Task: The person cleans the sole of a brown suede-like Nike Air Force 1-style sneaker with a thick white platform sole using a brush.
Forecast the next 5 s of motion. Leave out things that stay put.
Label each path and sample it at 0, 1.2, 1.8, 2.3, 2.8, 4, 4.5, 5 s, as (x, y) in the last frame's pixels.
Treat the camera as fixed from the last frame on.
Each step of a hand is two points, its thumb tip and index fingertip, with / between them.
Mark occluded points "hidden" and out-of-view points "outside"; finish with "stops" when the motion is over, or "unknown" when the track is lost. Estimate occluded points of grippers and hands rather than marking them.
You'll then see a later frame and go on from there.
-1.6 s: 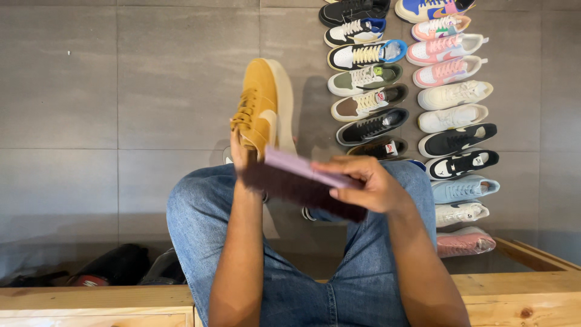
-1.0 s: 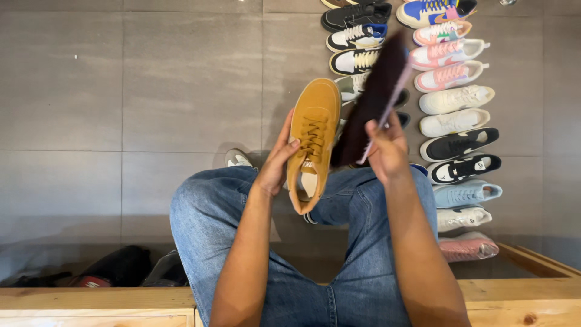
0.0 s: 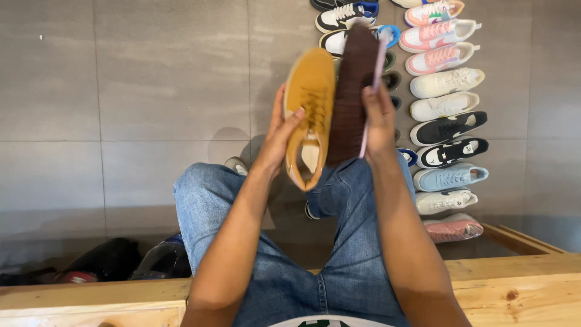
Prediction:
mustard suede sneaker with white platform sole: (309, 118) (286, 114) (275, 98) (291, 118) (282, 115) (281, 116) (286, 120) (276, 106)
lilac brush with dark bristles: (357, 94) (331, 121) (355, 88) (345, 96) (311, 122) (324, 126) (322, 120) (332, 95)
left hand: (306, 113)/(284, 88) (297, 116)/(267, 83) (262, 102)/(261, 93) (285, 91)/(276, 97) (292, 111)/(269, 94) (265, 93)/(282, 112) (269, 94)/(287, 113) (262, 82)/(291, 96)
right hand: (366, 95)/(367, 79) (338, 143)/(341, 123) (362, 99)/(366, 79) (351, 110)/(363, 94) (326, 144)/(329, 114) (338, 149)/(336, 120) (334, 142)/(331, 116) (344, 120)/(349, 102)

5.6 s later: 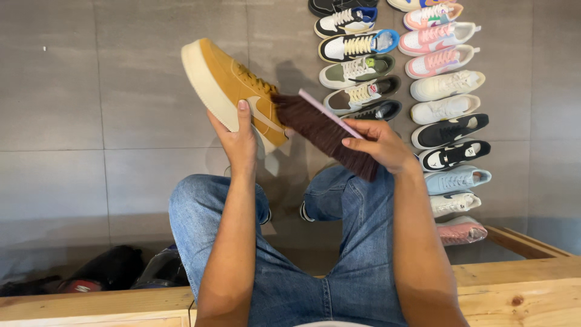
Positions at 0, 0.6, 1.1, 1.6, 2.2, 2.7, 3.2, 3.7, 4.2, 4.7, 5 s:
mustard suede sneaker with white platform sole: (234, 94) (230, 90) (249, 94) (234, 96) (307, 132) (275, 108) (226, 100) (299, 121) (282, 109) (233, 101) (227, 104)
lilac brush with dark bristles: (327, 133) (325, 137) (330, 136) (324, 128) (357, 102) (323, 123) (313, 142) (334, 118) (325, 126) (317, 130) (321, 125)
left hand: (249, 105)/(221, 96) (257, 119)/(216, 102) (274, 125)/(225, 96) (262, 122)/(233, 104) (308, 173)/(305, 132) (294, 146)/(264, 108) (258, 121)/(205, 109) (311, 156)/(288, 114) (298, 143)/(267, 110) (262, 117)/(214, 108) (257, 114)/(207, 107)
right hand: (338, 151)/(334, 126) (333, 146)/(327, 136) (336, 144)/(330, 142) (330, 139)/(325, 134) (360, 109)/(364, 103) (327, 126)/(330, 107) (314, 150)/(312, 129) (339, 123)/(343, 108) (323, 131)/(327, 112) (319, 142)/(321, 115) (326, 138)/(329, 108)

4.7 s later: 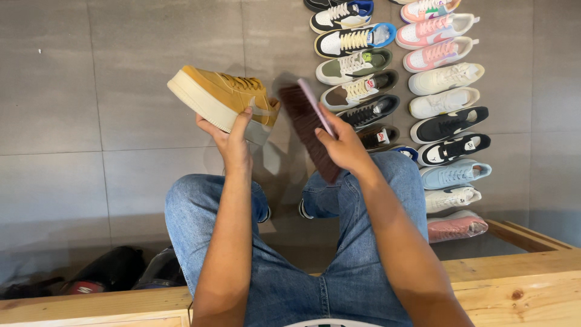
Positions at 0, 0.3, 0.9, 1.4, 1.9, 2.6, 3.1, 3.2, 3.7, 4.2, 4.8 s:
mustard suede sneaker with white platform sole: (225, 100) (220, 103) (213, 101) (213, 104) (220, 103) (289, 151) (281, 126) (262, 114) (248, 102) (309, 134) (292, 114)
lilac brush with dark bristles: (311, 127) (315, 122) (297, 117) (301, 109) (306, 109) (336, 107) (315, 125) (296, 132) (288, 137) (368, 100) (336, 100)
left hand: (256, 115)/(206, 108) (250, 113)/(199, 107) (199, 102)/(197, 113) (182, 102)/(198, 98) (200, 89)/(198, 100) (310, 132)/(287, 135) (300, 115)/(268, 112) (274, 103)/(247, 109) (252, 103)/(233, 105) (299, 128)/(301, 117) (272, 106)/(293, 107)
right hand: (313, 139)/(315, 112) (320, 135)/(323, 104) (310, 139)/(308, 108) (313, 127)/(320, 96) (317, 130)/(323, 111) (344, 115)/(387, 91) (317, 127)/(334, 96) (299, 137)/(311, 101) (295, 145)/(297, 110) (379, 99)/(397, 82) (340, 113)/(351, 81)

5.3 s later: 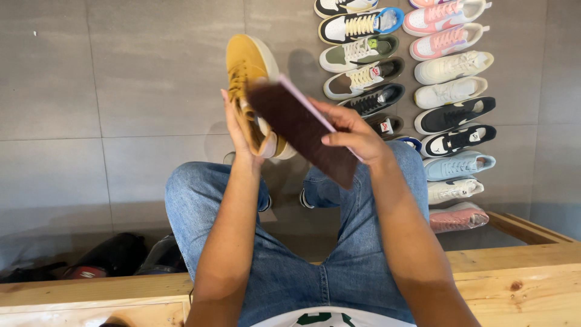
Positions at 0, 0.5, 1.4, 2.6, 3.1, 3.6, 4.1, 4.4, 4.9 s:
mustard suede sneaker with white platform sole: (252, 95) (287, 103) (250, 95) (278, 114) (297, 117) (300, 124) (299, 120) (306, 118) (292, 111)
lilac brush with dark bristles: (305, 129) (343, 82) (317, 156) (320, 107) (349, 92) (338, 98) (342, 96) (344, 94) (339, 90)
left hand: (226, 89)/(253, 80) (266, 98)/(281, 96) (220, 97)/(244, 88) (279, 106)/(263, 80) (308, 124)/(285, 85) (290, 100)/(295, 91) (285, 103)/(285, 91) (291, 108)/(289, 87) (276, 102)/(275, 87)
right hand: (321, 149)/(309, 107) (350, 94)/(365, 69) (345, 171)/(315, 133) (336, 130)/(336, 100) (347, 102)/(348, 83) (330, 103)/(330, 93) (340, 95)/(335, 89) (346, 95)/(338, 92) (340, 102)/(339, 83)

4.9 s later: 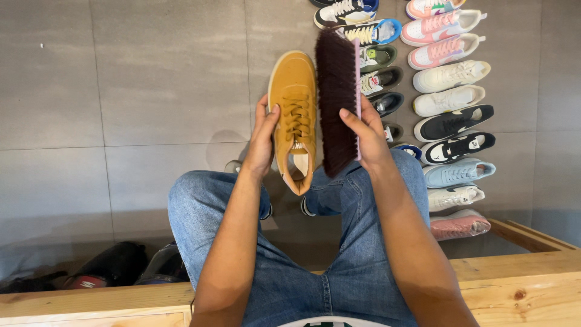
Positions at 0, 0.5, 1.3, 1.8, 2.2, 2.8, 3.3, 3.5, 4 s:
mustard suede sneaker with white platform sole: (293, 120) (287, 126) (269, 125) (250, 125) (243, 115) (216, 111) (229, 111) (247, 122) (286, 130)
lilac brush with dark bristles: (339, 100) (329, 110) (333, 167) (354, 189) (353, 171) (329, 147) (271, 169) (314, 116) (324, 114)
left hand: (277, 111)/(276, 97) (263, 114)/(284, 99) (263, 118)/(243, 103) (235, 126)/(219, 106) (230, 127)/(203, 101) (227, 132)/(170, 121) (203, 130)/(231, 118) (214, 129)/(243, 118) (266, 120)/(289, 122)
right hand: (340, 112)/(339, 93) (331, 126)/(328, 105) (359, 189)/(344, 148) (367, 200)/(345, 170) (370, 180)/(351, 152) (341, 167)/(338, 128) (292, 205)/(278, 163) (322, 150)/(339, 100) (329, 152)/(334, 117)

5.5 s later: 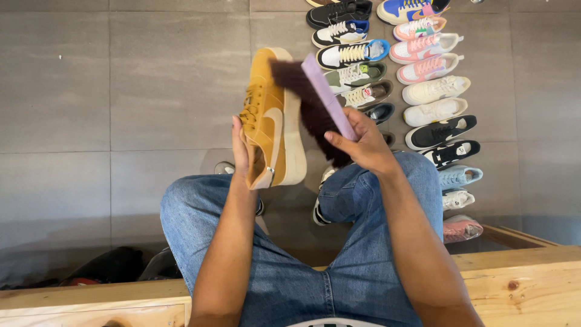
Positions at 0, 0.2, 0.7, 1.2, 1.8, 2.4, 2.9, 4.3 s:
mustard suede sneaker with white platform sole: (271, 120) (248, 107) (273, 116) (285, 123) (286, 118) (304, 136) (244, 112) (265, 126)
lilac brush with dark bristles: (318, 107) (299, 167) (353, 88) (319, 103) (300, 160) (349, 117) (315, 170) (310, 148)
left hand: (237, 122)/(268, 112) (217, 120)/(244, 100) (235, 119)/(266, 110) (255, 122)/(287, 115) (258, 121)/(293, 123) (286, 143)/(303, 134) (226, 112)/(242, 104) (275, 130)/(242, 108)
right hand: (326, 140)/(329, 127) (326, 188)/(321, 177) (353, 109)/(358, 105) (325, 138)/(332, 123) (317, 186)/(315, 172) (351, 109)/(351, 110) (305, 169)/(316, 164) (311, 161)/(307, 124)

